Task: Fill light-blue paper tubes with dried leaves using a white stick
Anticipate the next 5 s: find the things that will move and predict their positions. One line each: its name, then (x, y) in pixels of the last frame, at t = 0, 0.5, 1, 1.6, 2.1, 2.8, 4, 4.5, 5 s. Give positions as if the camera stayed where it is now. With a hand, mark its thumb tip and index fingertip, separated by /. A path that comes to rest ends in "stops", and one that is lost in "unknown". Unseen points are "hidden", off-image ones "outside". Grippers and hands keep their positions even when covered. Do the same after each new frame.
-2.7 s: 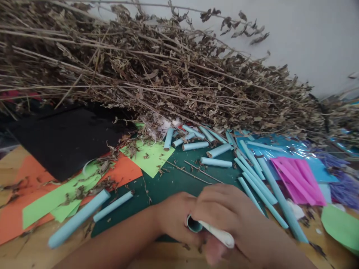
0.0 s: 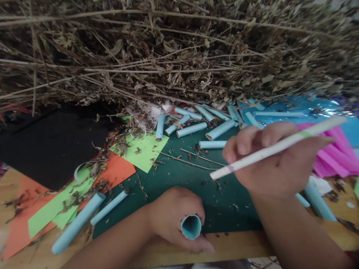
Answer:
light-blue paper tube: (191, 226) (197, 203) (162, 154) (130, 155) (126, 156) (183, 205) (184, 204) (195, 214) (197, 214)
white stick: (275, 149) (223, 144) (212, 133) (168, 173) (165, 174) hidden hidden hidden hidden
left hand: (217, 255)/(197, 231) (202, 220)/(199, 199) (163, 154)/(161, 141) (133, 148)/(136, 152) (128, 149)/(134, 153) (203, 217)/(194, 202) (202, 223)/(200, 210) (204, 226)/(206, 214) (207, 227)/(210, 217)
right hand: (334, 124)/(275, 148) (220, 143)/(218, 142) (212, 141)/(206, 122) (179, 178)/(169, 171) (177, 180)/(166, 170) unknown

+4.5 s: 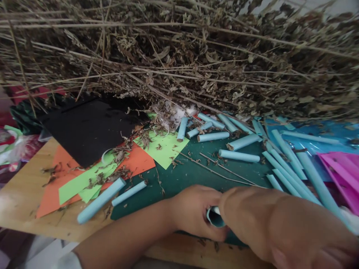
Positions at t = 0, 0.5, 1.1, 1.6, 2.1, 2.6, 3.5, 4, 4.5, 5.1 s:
light-blue paper tube: (215, 217) (219, 217) (216, 219) (215, 216) (214, 215) (215, 214) (212, 212) (217, 210) (215, 209) (213, 210)
white stick: hidden hidden (230, 211) (234, 187) (239, 163) (237, 177) (233, 206) (231, 219) (230, 228) (256, 235)
left hand: (226, 231)/(227, 220) (230, 231)/(233, 223) (226, 233)/(222, 227) (226, 231)/(220, 226) (228, 234)/(220, 220) (228, 229)/(220, 220) (225, 230)/(218, 221) (227, 227)/(233, 220) (228, 225)/(230, 219) (225, 227)/(220, 218)

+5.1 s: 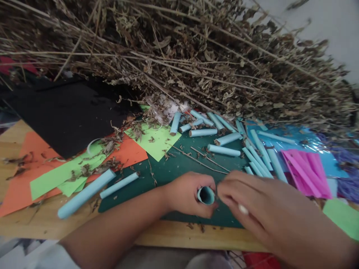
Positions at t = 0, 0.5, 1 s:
white stick: (243, 209) (232, 202) (234, 210)
right hand: (227, 202)/(219, 213) (216, 194)/(211, 200) (210, 212)/(207, 209)

